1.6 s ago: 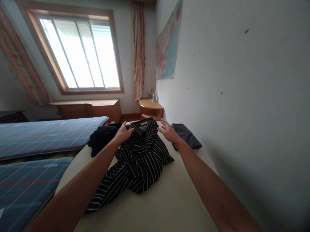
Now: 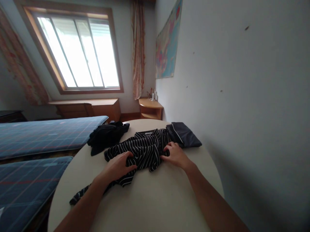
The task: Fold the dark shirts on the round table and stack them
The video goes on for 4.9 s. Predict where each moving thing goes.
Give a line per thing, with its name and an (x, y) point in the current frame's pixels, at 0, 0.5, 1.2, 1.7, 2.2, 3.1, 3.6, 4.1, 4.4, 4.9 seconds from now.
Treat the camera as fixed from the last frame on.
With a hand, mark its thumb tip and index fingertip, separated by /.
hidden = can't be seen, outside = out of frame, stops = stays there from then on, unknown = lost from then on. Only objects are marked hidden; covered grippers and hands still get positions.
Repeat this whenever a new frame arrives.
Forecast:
left hand: (135, 165)/(133, 157) (114, 144)/(113, 144) (131, 158)/(132, 157) (126, 149)/(125, 151) (127, 151)/(124, 152) (124, 146)/(122, 146) (121, 148)/(123, 147) (121, 148)/(121, 149) (123, 150)/(122, 149) (129, 154)/(129, 145)
right hand: (162, 155)/(164, 151) (180, 133)/(180, 134) (167, 145)/(166, 145) (171, 139)/(172, 137) (160, 156)/(158, 154) (162, 152)/(159, 141) (161, 149)/(161, 146) (156, 157)/(152, 151) (159, 155)/(152, 149) (168, 147)/(164, 147)

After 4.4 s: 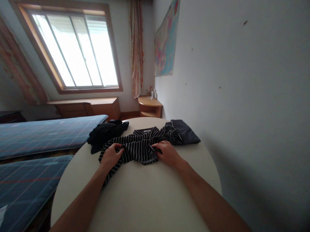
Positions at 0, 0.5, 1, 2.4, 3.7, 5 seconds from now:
left hand: (123, 148)/(121, 147) (129, 152)/(129, 143) (131, 152)/(132, 146) (133, 166)/(141, 154) (128, 146)/(129, 147) (134, 159)/(140, 154)
right hand: (158, 152)/(152, 146) (167, 144)/(163, 144) (162, 152)/(160, 151) (159, 150)/(157, 149) (170, 138)/(164, 136) (154, 159)/(150, 148)

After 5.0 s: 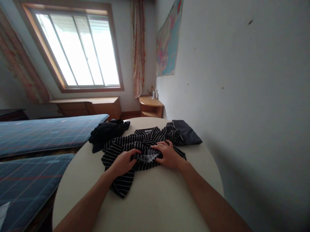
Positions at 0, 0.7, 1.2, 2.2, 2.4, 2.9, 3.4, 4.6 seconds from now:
black shirt with white stripes: (142, 150) (142, 150) (142, 151) (140, 155) (139, 162) (138, 172) (145, 178) (148, 156)
left hand: (135, 159)/(141, 154) (136, 160)/(142, 152) (136, 157)/(142, 149) (131, 147)/(134, 150) (126, 148)/(125, 144) (126, 153)/(125, 147) (127, 148)/(127, 145) (120, 116)/(121, 110)
right hand: (155, 159)/(151, 148) (154, 162)/(149, 159) (151, 165)/(146, 157) (154, 169)/(147, 165) (153, 203)/(144, 194) (146, 184)/(139, 167) (150, 161)/(149, 159) (171, 110)/(168, 110)

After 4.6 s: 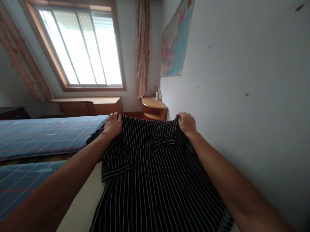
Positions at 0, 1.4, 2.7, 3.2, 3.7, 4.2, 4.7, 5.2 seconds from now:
black shirt with white stripes: (151, 174) (148, 193) (145, 172) (147, 174) (146, 173) (148, 173) (149, 177) (142, 186)
left hand: (120, 123)/(121, 116) (145, 175)/(141, 168) (152, 167)/(152, 155) (151, 164)/(150, 152) (150, 161)/(149, 151) (151, 162)/(149, 151) (146, 153)/(146, 147) (137, 161)/(139, 153)
right hand: (180, 118)/(176, 118) (155, 172)/(157, 160) (155, 131)/(153, 130) (154, 133)/(154, 131) (157, 126)/(156, 123) (148, 142)/(151, 137) (155, 155)/(158, 146) (149, 181)/(153, 160)

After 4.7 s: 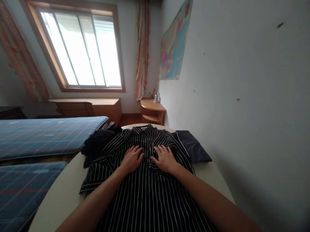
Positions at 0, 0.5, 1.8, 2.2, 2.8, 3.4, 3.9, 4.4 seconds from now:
black shirt with white stripes: (145, 178) (138, 187) (136, 184) (137, 181) (140, 186) (142, 184) (140, 177) (140, 174)
left hand: (143, 154)/(143, 148) (133, 162)/(136, 155) (160, 202)/(169, 184) outside (135, 148)/(136, 145) (137, 156)/(137, 152) stops
right hand: (151, 157)/(155, 147) (144, 181)/(149, 161) unknown

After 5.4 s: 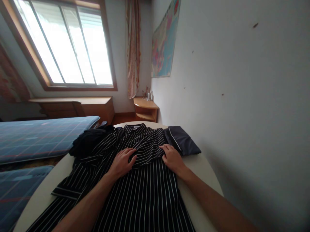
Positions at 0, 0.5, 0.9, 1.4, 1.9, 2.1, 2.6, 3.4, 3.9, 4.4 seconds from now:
black shirt with white stripes: (136, 177) (135, 181) (135, 181) (135, 182) (135, 182) (136, 181) (135, 180) (133, 169) (133, 173) (132, 174)
left hand: (136, 156)/(137, 150) (135, 156)/(136, 149) (135, 157)/(134, 150) (136, 158)/(134, 150) (139, 158)/(139, 148) (142, 162)/(142, 153) (140, 147)/(140, 143) (144, 134)/(143, 131) (158, 139)/(162, 140) unknown
right hand: (164, 154)/(159, 147) (167, 156)/(167, 157) (167, 152)/(171, 155) (168, 147)/(167, 147) (168, 152)/(163, 149) (170, 155)/(164, 146) (165, 154)/(164, 152) (165, 155)/(163, 148) (162, 158)/(158, 146) (167, 160)/(165, 155)

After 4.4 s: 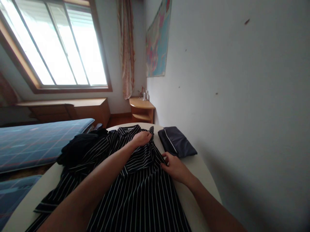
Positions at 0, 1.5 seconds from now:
black shirt with white stripes: (126, 182) (115, 187)
right hand: (162, 164)/(160, 158) (122, 217)/(127, 178)

